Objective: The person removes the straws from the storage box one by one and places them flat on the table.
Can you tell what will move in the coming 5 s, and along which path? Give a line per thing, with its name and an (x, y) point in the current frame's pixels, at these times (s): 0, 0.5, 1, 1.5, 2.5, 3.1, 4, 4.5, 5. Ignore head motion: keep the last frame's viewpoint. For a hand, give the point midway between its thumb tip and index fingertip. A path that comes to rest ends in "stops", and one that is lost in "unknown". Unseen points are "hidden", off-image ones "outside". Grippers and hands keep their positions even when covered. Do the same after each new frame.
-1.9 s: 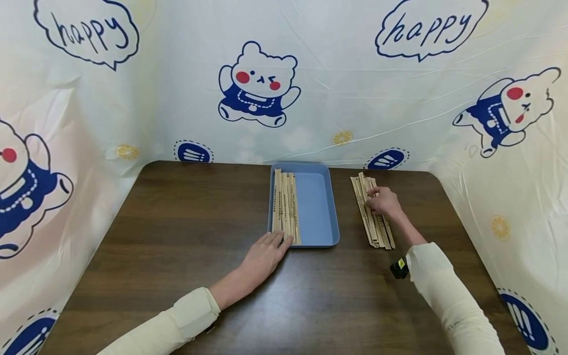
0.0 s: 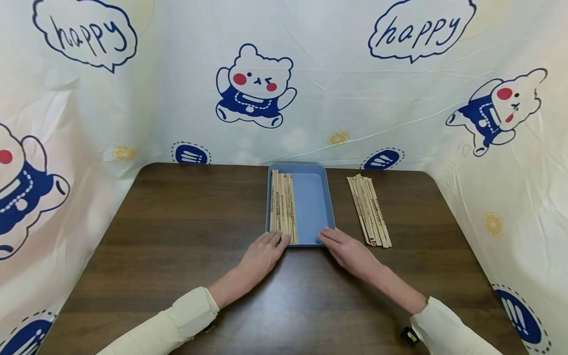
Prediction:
left hand: (275, 244) (275, 245) (274, 242) (277, 222) (276, 202) (273, 198) (279, 205) (278, 207) (275, 203)

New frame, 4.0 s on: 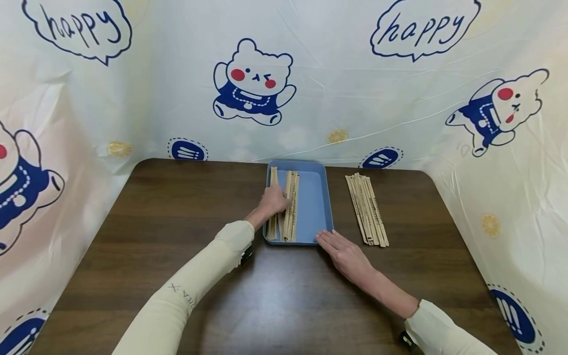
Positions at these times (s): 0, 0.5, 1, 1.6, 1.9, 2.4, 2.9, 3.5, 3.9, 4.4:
paper-wrapped straw: (288, 205) (288, 205) (286, 204) (275, 198) (258, 196) (231, 205) stops
left hand: (277, 203) (276, 206) (273, 202) (268, 190) (251, 188) (225, 197) (224, 202) (226, 200) (249, 188) (272, 190)

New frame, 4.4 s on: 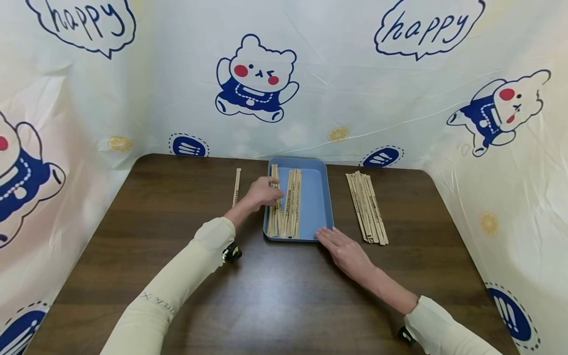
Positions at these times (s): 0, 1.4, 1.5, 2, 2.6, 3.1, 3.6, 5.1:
paper-wrapped straw: hidden (290, 202) (290, 202) (286, 198) (263, 192) (238, 196) (229, 203) (231, 202)
left hand: (273, 187) (281, 201) (281, 200) (279, 192) (255, 184) (231, 191) (222, 196) (271, 186)

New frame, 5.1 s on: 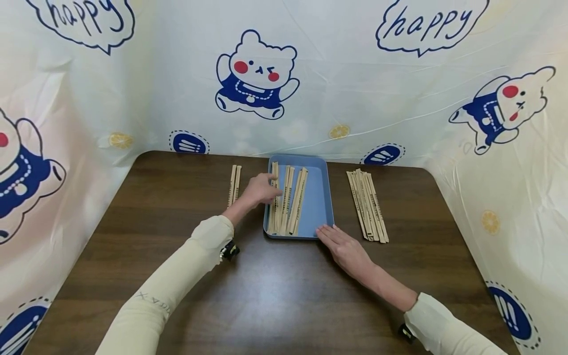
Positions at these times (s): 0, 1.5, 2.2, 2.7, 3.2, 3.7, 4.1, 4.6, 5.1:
paper-wrapped straw: hidden (295, 200) (292, 198) (293, 196) (287, 196) (282, 187) (261, 185) (234, 192) (226, 197)
left hand: (271, 184) (287, 205) (281, 206) (280, 204) (279, 201) (275, 187) (254, 183) (227, 188) (218, 196)

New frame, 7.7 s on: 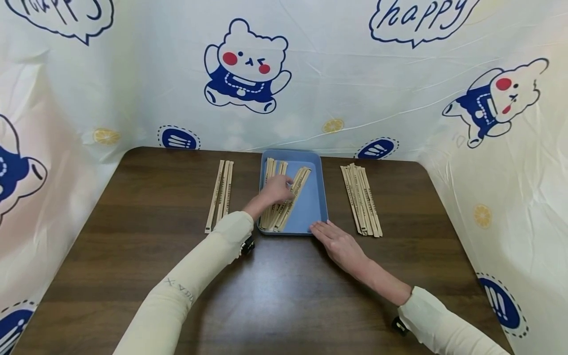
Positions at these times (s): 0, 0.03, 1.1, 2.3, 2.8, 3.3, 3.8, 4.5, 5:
paper-wrapped straw: (289, 198) (289, 198) (292, 198) (250, 189) (218, 193) (209, 197) stops
left hand: (284, 188) (284, 188) (279, 199) (243, 179) (209, 184) (202, 190) (205, 189) (253, 180) (275, 189)

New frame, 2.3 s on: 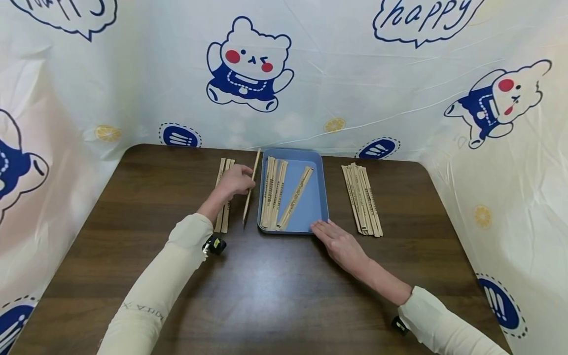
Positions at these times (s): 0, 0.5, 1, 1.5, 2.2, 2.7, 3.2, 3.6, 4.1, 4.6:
paper-wrapped straw: (251, 187) (220, 191) (210, 195) stops
left hand: (244, 178) (211, 183) (203, 188) (206, 187) (254, 179) (276, 188) (285, 190) (289, 192) stops

